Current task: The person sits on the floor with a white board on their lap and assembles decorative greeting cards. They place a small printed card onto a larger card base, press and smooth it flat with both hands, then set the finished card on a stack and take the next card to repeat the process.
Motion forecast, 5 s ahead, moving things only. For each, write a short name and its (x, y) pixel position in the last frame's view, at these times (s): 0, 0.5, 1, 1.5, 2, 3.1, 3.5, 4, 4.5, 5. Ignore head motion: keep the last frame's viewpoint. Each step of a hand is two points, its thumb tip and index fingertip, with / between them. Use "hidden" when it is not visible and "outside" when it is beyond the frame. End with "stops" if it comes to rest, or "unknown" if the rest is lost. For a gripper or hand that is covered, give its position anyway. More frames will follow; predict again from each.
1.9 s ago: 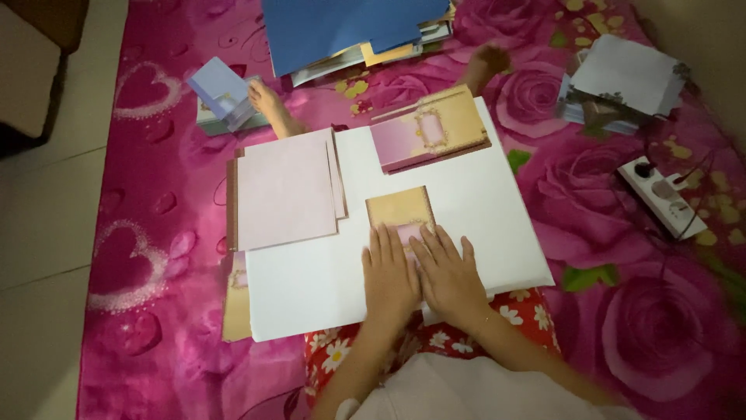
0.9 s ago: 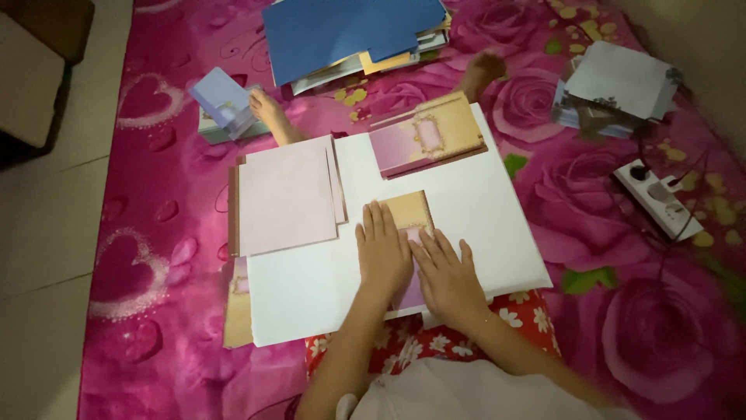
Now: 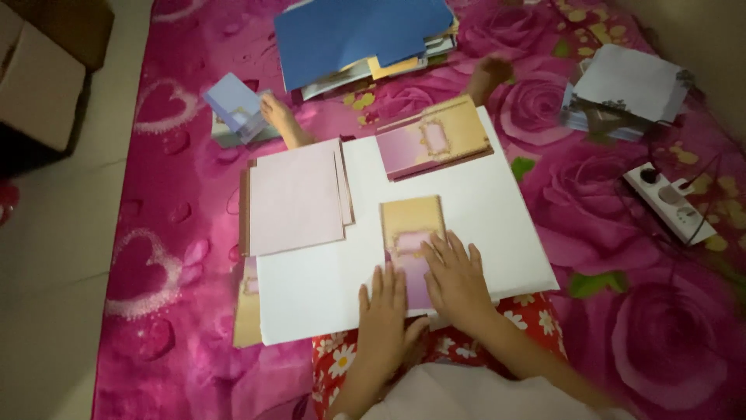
pink and gold greeting card: (415, 253) (429, 274) (435, 144) (427, 139) (433, 141) stops
pink and gold greeting card: (293, 199) (293, 199) (293, 199) (293, 199) (288, 207) (414, 245) stops
left hand: (428, 317)/(400, 271) (389, 301)/(397, 268) (377, 127)/(397, 110) (293, 172)/(276, 159) (259, 229)/(230, 225) (412, 266)/(403, 233) stops
right hand: (430, 276)/(425, 246) (449, 256)/(454, 215) (456, 124)/(479, 90) (422, 114)/(438, 82) (387, 165)/(386, 143) (413, 229)/(409, 205) (429, 279)/(424, 249) (428, 272)/(425, 243) (428, 271)/(423, 243) (415, 237)/(412, 211)

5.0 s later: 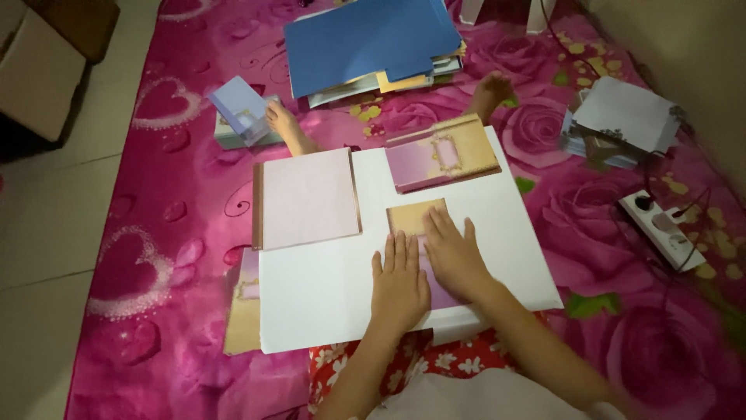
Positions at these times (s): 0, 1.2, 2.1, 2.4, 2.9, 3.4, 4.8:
pink and gold greeting card: (425, 254) (427, 255) (426, 254) (427, 254) (428, 258) (428, 258) (440, 243)
left hand: (422, 272)/(413, 240) (428, 272)/(413, 241) (428, 271)/(415, 241) (429, 272)/(414, 240) (430, 275)/(414, 242) (428, 274)/(415, 242) (444, 272)/(426, 238)
right hand: (429, 243)/(426, 218) (429, 239)/(429, 215) (442, 286)/(436, 255) (436, 243)/(432, 217) (428, 235)/(428, 211) (436, 240)/(433, 216) (455, 263)/(450, 236)

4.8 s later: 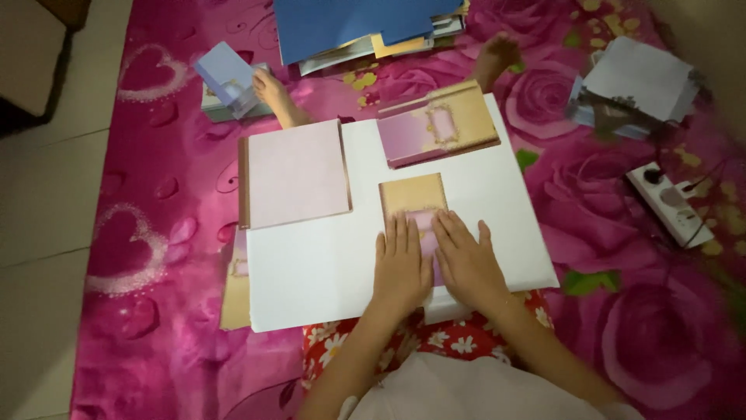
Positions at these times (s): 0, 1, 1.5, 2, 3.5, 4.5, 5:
left hand: (428, 257)/(410, 222) (429, 263)/(411, 231) (426, 242)/(404, 212) (414, 224)/(391, 196) (420, 227)/(400, 200) (426, 254)/(409, 221) (430, 263)/(411, 229)

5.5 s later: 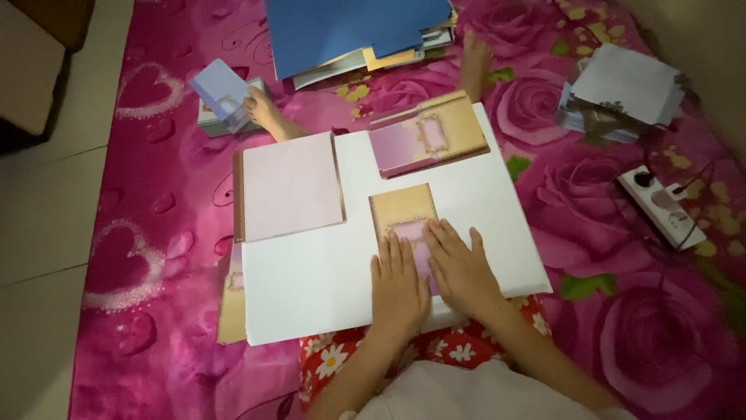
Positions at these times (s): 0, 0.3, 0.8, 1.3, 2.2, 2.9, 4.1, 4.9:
pink and gold greeting card: (408, 241) (411, 246) (408, 244) (409, 243) (408, 243) (411, 249) (424, 126) (415, 124)
left hand: (425, 276)/(405, 242) (412, 225)/(389, 200) (415, 235)/(391, 207) (417, 245)/(393, 216) (426, 263)/(404, 231) (416, 277)/(398, 241) (392, 147)/(371, 138) (322, 156)/(297, 147)
right hand: (431, 258)/(425, 232) (431, 260)/(424, 233) (431, 260)/(424, 234) (431, 260)/(423, 233) (431, 260)/(424, 234) (415, 303)/(422, 240) (456, 124)/(470, 96) (427, 131)/(436, 109)

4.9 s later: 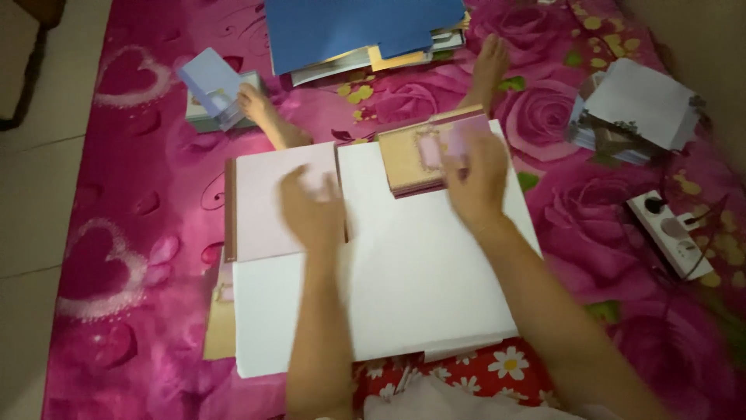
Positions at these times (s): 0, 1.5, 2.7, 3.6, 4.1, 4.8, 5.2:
pink and gold greeting card: (280, 202) (419, 298) (412, 286) stops
left hand: (330, 175)/(303, 165) (416, 290)/(398, 258) (403, 287)/(392, 253) (403, 291)/(395, 251) (406, 289)/(388, 255) (408, 290)/(390, 255) (412, 294)/(393, 257)
right hand: (447, 155)/(460, 134) (443, 305)/(453, 265) (425, 317)/(421, 284) (420, 267)/(418, 238) (416, 273)/(415, 241) (415, 262)/(414, 232) (418, 290)/(416, 257)

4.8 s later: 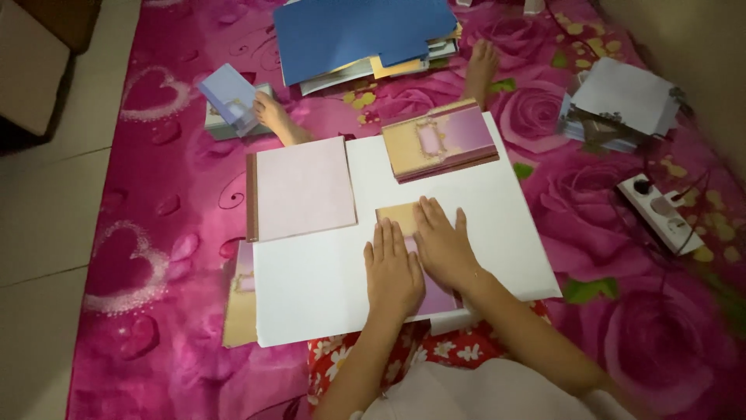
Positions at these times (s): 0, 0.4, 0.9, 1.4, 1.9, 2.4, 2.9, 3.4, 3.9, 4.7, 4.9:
left hand: (412, 256)/(395, 227) (416, 260)/(397, 229) (423, 235)/(398, 208) (428, 271)/(408, 239) (434, 291)/(414, 259) (434, 296)/(417, 260) (431, 286)/(413, 253) (428, 271)/(406, 239) (425, 256)/(402, 224) (435, 278)/(416, 247) (419, 240)/(396, 213)
right hand: (418, 232)/(416, 206) (421, 256)/(419, 229) (436, 271)/(430, 243) (436, 272)/(434, 244) (439, 275)/(436, 247) stops

